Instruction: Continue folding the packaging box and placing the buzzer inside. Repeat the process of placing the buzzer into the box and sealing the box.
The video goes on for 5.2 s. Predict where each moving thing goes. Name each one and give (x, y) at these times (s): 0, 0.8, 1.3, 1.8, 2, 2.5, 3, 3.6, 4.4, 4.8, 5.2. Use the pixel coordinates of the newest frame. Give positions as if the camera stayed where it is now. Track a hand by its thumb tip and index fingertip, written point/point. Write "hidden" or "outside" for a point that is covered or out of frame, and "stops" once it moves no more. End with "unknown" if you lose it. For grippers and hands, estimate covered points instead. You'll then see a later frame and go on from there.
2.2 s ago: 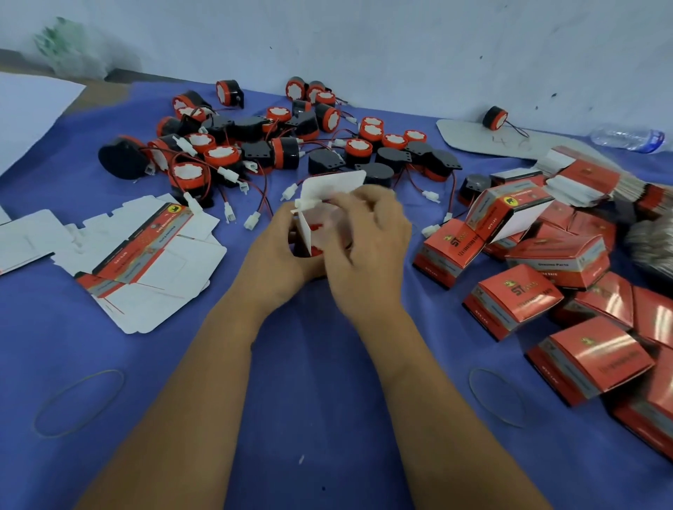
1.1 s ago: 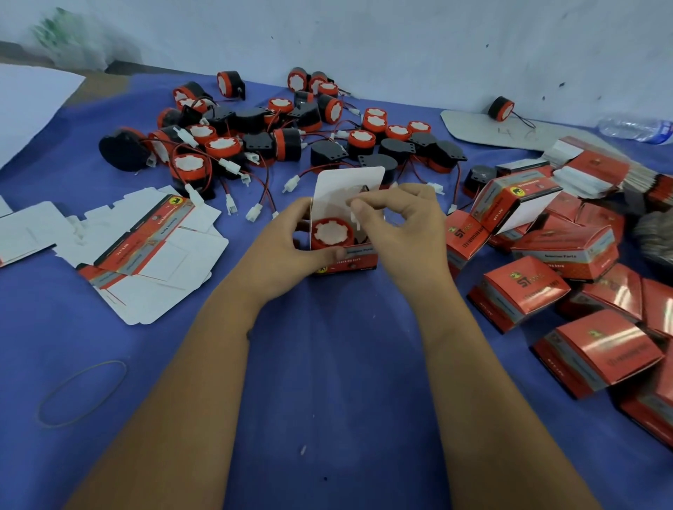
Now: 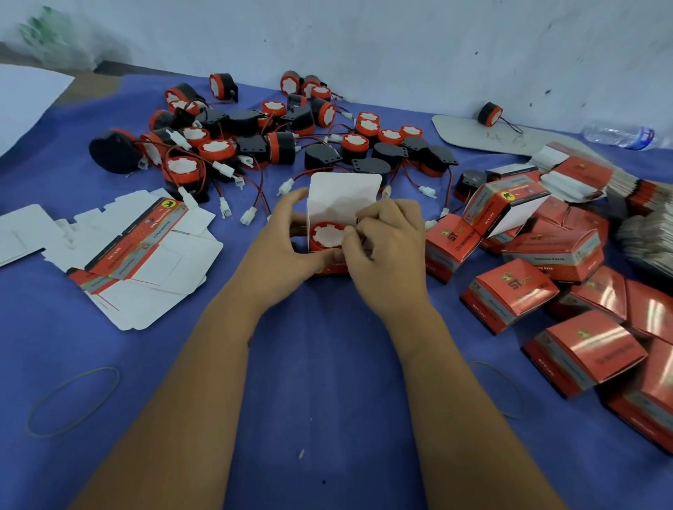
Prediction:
red cardboard buzzer box: (340, 237) (339, 240) (334, 253) (328, 250) (328, 254) (340, 237) (339, 235) (462, 231) (496, 250) stops
red and white folding box: (138, 252) (138, 252) (138, 252) (138, 252) (138, 252) (138, 252) (138, 252) (138, 252) (191, 245) (316, 228) (320, 190)
left hand: (344, 250)/(316, 188) (321, 232)/(320, 184) (310, 231)/(330, 212) (320, 238)/(333, 214) (321, 228)/(329, 206) (331, 239)/(327, 227) (329, 231)/(329, 234) (326, 230)/(340, 221) (270, 225)/(268, 215) (320, 223)/(332, 199) (273, 188)/(280, 163)
right hand: (355, 225)/(357, 244) (359, 227)/(387, 188) (366, 246)/(337, 219) (339, 241)/(332, 218) (345, 230)/(336, 215) (350, 240)/(351, 233) (349, 253)/(356, 242) (444, 230)/(483, 227) (309, 228)/(302, 234) (352, 230)/(361, 205) (363, 200)/(415, 148)

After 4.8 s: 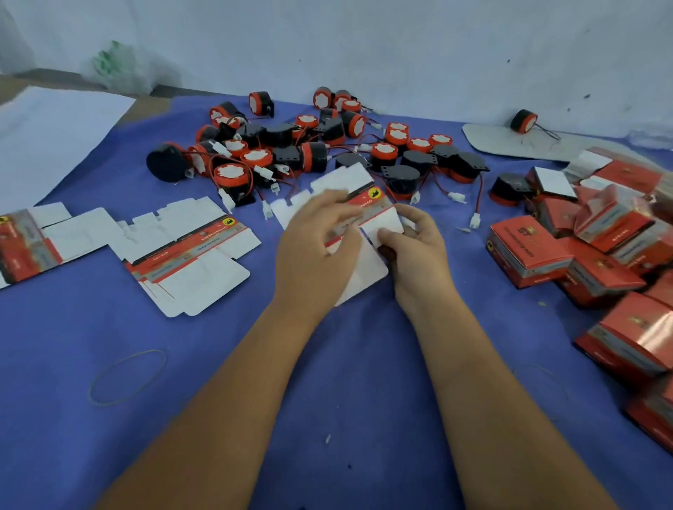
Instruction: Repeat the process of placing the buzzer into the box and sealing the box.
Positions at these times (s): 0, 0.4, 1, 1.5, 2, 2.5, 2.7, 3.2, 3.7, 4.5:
red and white folding box: (347, 226) (353, 189) (373, 228) (336, 204) (369, 231) (378, 227) (377, 237) (381, 241) (382, 246) (390, 231)
left hand: (350, 223)/(362, 201) (307, 190)/(315, 166) (412, 253)/(411, 235) (362, 192)/(309, 126) (399, 257)/(384, 190) (382, 217)/(354, 164) (351, 190)/(352, 186) (354, 218)/(372, 185) (346, 210)/(374, 214) (379, 213)/(376, 192)
right hand: (381, 233)/(389, 208) (392, 200)/(444, 150) (399, 222)/(418, 203) (342, 253)/(324, 231) (397, 230)/(393, 232) (387, 195)/(380, 187) (382, 209)/(382, 203) (406, 197)/(386, 188) (393, 212)/(382, 216) (404, 223)/(409, 225)

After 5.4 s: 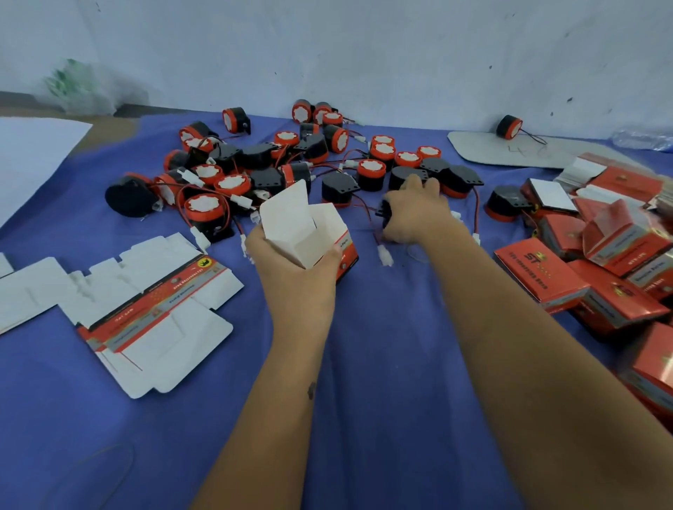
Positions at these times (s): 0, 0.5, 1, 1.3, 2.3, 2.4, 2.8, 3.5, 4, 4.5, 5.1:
red and white folding box: (312, 239) (355, 264) (373, 313) (376, 316) (380, 311) (380, 312) (379, 308) (375, 311) (370, 310) (374, 311) (386, 291)
red and black wired buzzer: (397, 213) (424, 228) (348, 263) (354, 272) (356, 285) (356, 285) (361, 285) (350, 283) hidden hidden hidden
left hand: (335, 242)/(277, 215) (373, 264)/(330, 240) (368, 299)/(358, 243) (372, 273)/(364, 238) (363, 274)/(365, 246) (362, 273)/(366, 247) (368, 272)/(367, 241) (333, 249)/(362, 240) (336, 282)/(344, 260) (348, 265)/(360, 247) (351, 283)/(365, 262)
right hand: (392, 229)/(395, 211) (417, 230)/(444, 220) (372, 265)/(374, 244) (388, 266)/(375, 258) (386, 250)/(379, 254) (380, 259)/(382, 233) (384, 249)/(388, 231) (386, 256)/(375, 223) (401, 280)/(372, 268) (373, 278)/(370, 252) (387, 272)/(393, 262)

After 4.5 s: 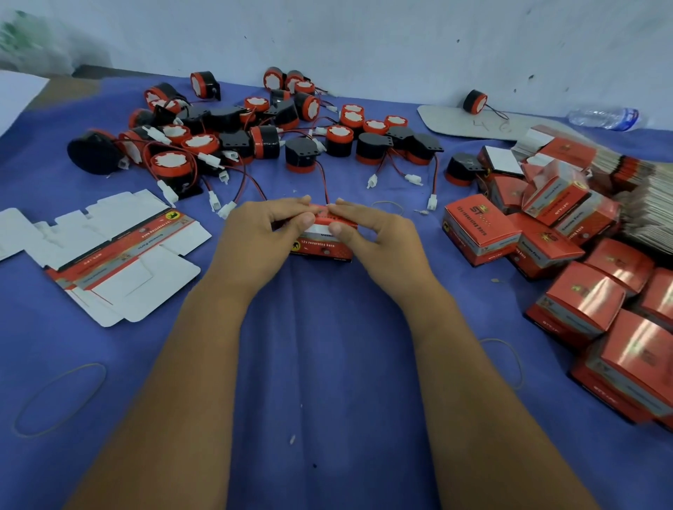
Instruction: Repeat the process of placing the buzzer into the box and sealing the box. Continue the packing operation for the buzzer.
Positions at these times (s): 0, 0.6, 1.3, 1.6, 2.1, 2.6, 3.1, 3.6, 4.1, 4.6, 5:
red and white folding box: (322, 234) (335, 222) (379, 240) (475, 272) stops
red and white folding box: (125, 256) (125, 256) (125, 256) (125, 256) (314, 246) (329, 245) (338, 198) (352, 183) (302, 190) (342, 189) (331, 207)
left hand: (309, 212)/(320, 196) (313, 231)/(326, 212) (339, 223)/(352, 195) (262, 207)/(268, 193) (324, 231)/(341, 208) (291, 214)/(290, 178) (349, 178)/(357, 138) (357, 204)/(332, 140) (302, 151)/(259, 114) (374, 222)/(340, 155) (330, 176)/(305, 150)
right hand: (332, 224)/(331, 203) (346, 221)/(351, 213) (429, 200)/(443, 171) (297, 224)/(283, 204) (334, 226)/(346, 230) (331, 232)/(371, 180) (357, 169)/(366, 150) (397, 161)/(360, 152) (351, 196)/(340, 198) (385, 188)/(374, 188) (345, 172)/(351, 151)

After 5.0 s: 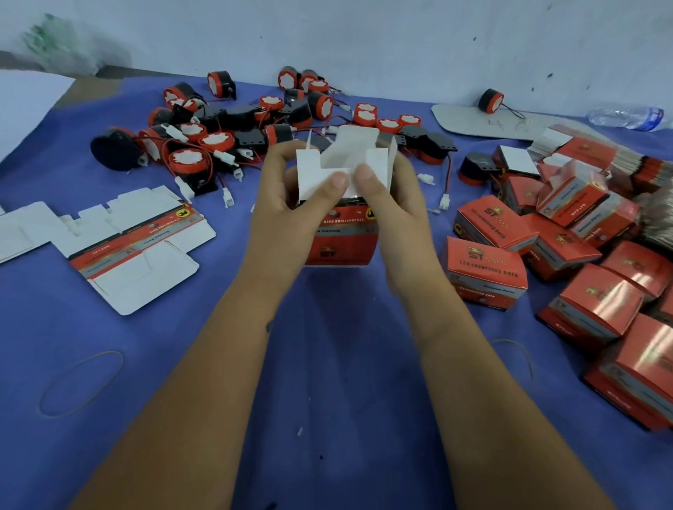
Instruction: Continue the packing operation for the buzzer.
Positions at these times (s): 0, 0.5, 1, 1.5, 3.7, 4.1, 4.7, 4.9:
red and white folding box: (343, 204) (343, 208) (340, 223) (339, 234) hidden (309, 182) (321, 212) (320, 205)
red and black wired buzzer: (317, 142) (317, 142) (317, 142) (317, 142) (308, 147) (361, 125) (313, 209) (311, 206)
left hand: (342, 173)/(318, 147) (299, 153)/(317, 162) (314, 205)/(325, 152) (316, 203)/(328, 198) unknown
right hand: (358, 169)/(364, 149) (360, 195)/(365, 157) (356, 187)/(349, 167) (350, 206)/(339, 204) (327, 143)/(327, 157) (378, 167)/(379, 165) (358, 241)/(351, 235) (351, 230)/(342, 219)

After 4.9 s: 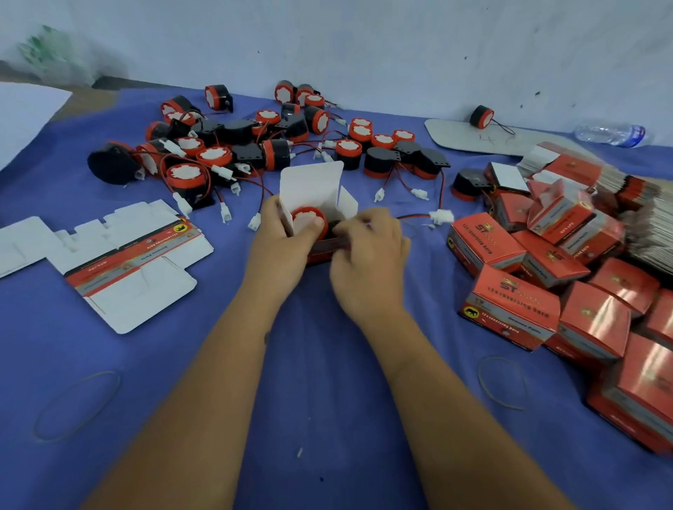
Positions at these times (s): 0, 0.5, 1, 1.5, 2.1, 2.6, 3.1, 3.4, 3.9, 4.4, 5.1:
red and white folding box: (318, 224) (334, 236) (330, 233) (339, 241) (338, 248) (343, 247) (337, 244) (333, 243) (335, 245) (338, 244) (336, 250)
red and black wired buzzer: (309, 224) (324, 231) (328, 230) (327, 236) (323, 241) (333, 243) (326, 243) (326, 240) (327, 242) (338, 238) hidden
left hand: (318, 217)/(303, 203) (337, 226)/(327, 214) (345, 232)/(328, 218) (342, 224)/(325, 215) (346, 231)/(335, 208) (343, 239)/(343, 220) (335, 235)/(336, 214) (332, 234)/(332, 211) (304, 203)/(339, 196) (326, 234)/(326, 206) (327, 262)/(327, 226)
right hand: (348, 247)/(339, 235) (402, 196)/(423, 167) (348, 204)/(393, 144) (371, 203)/(346, 225) (350, 223)/(348, 210) (363, 212)/(355, 206) (368, 216)/(360, 215) (356, 230)/(348, 206) (353, 231)/(348, 210) (354, 230)/(376, 194) (344, 262)/(345, 228)

